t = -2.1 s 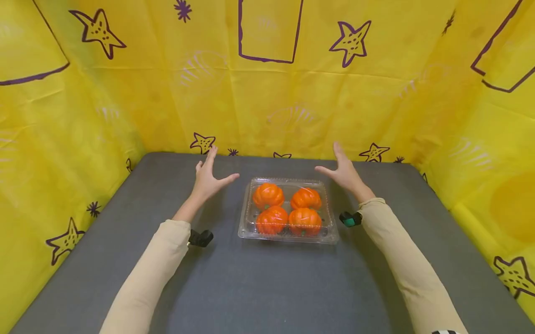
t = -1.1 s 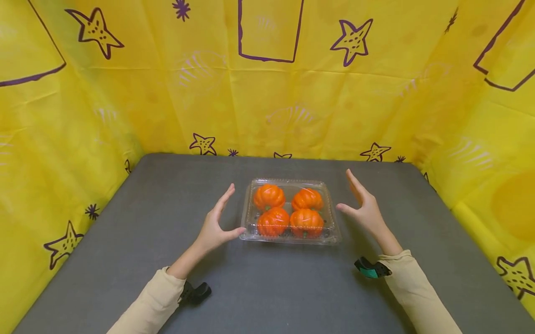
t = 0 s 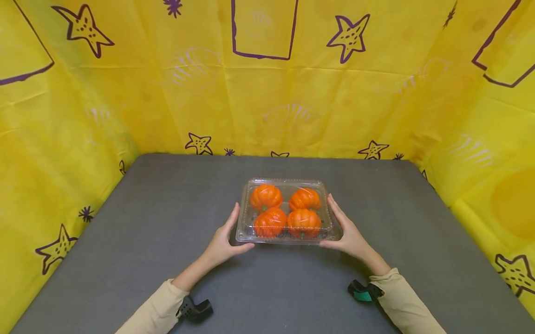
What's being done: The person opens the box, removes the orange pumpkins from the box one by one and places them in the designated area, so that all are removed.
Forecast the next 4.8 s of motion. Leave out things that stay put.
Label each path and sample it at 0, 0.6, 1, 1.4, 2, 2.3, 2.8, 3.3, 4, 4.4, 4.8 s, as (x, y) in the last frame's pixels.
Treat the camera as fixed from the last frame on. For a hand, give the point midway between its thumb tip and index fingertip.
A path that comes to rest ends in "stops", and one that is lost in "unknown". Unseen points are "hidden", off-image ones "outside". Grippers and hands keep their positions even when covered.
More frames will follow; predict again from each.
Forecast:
right hand: (322, 223) (321, 225) (320, 225) (320, 226) (323, 227) (325, 228) (324, 228) (325, 226) (327, 218) (328, 205) (327, 191)

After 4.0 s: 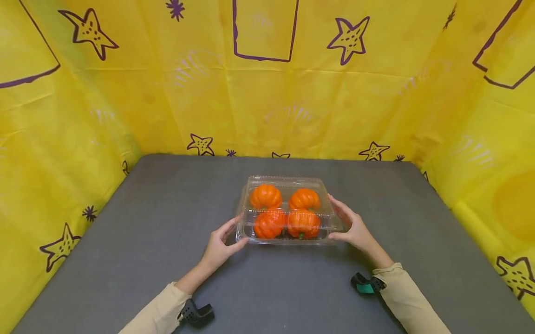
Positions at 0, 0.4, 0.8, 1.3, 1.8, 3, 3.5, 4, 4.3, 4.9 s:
clear plastic clamshell box: (286, 212) (286, 210) (285, 206) (285, 201) (285, 200) (285, 203) stops
right hand: (327, 219) (328, 206) (327, 191) (323, 185) (321, 179) (319, 184) (318, 186) (322, 185) (329, 175) (320, 195)

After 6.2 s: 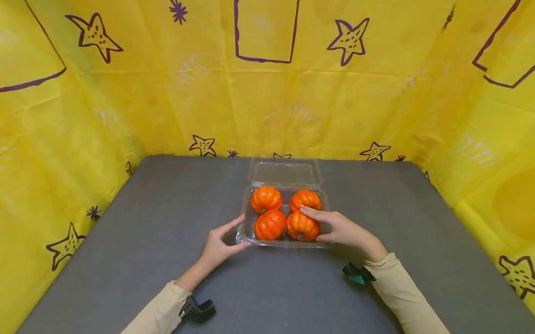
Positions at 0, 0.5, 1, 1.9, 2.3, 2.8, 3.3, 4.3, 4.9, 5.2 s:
small orange pumpkin: (303, 226) (304, 225) (302, 225) (308, 223) (310, 220) (316, 211) (329, 200) (345, 197) (346, 203) (346, 202)
right hand: (305, 228) (307, 228) (306, 229) (312, 220) (314, 218) (321, 209) (337, 199) (352, 197) (352, 201) (352, 202)

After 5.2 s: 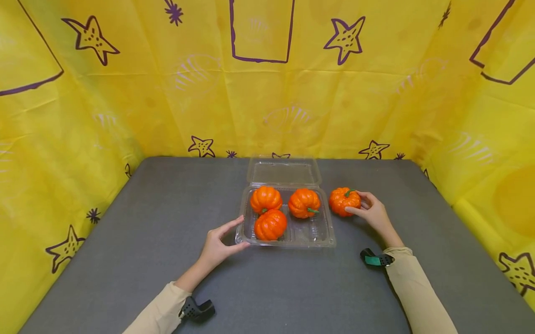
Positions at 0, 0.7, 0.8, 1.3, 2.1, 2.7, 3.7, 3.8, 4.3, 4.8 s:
right hand: (350, 201) (352, 198) (352, 199) (353, 199) (362, 184) (338, 178) (305, 208) (304, 210) (306, 201) (307, 200)

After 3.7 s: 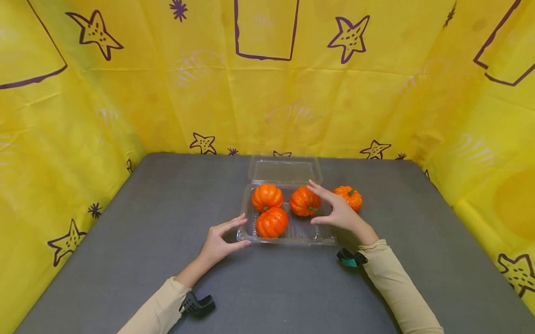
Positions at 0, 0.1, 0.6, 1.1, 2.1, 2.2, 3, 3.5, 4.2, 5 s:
small orange pumpkin: (305, 201) (305, 201) (303, 201) (304, 201) (303, 200) (303, 200) (305, 201) (308, 201) (318, 197) (339, 190)
right hand: (307, 206) (305, 208) (308, 200) (309, 199) (308, 202) (307, 202) (310, 198) (314, 196) (325, 192) (347, 185)

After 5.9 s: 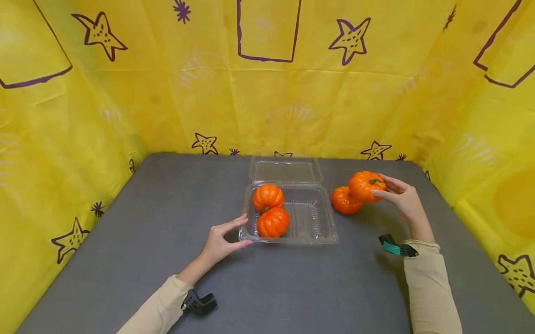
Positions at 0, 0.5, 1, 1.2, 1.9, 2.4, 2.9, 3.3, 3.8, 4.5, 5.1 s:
small orange pumpkin: (367, 186) (379, 191) (380, 196) (379, 199) (378, 204) stops
right hand: (379, 184) (389, 189) (389, 194) (390, 196) (387, 201) (384, 201) (386, 199) (388, 196) (391, 190) (382, 179) (369, 176)

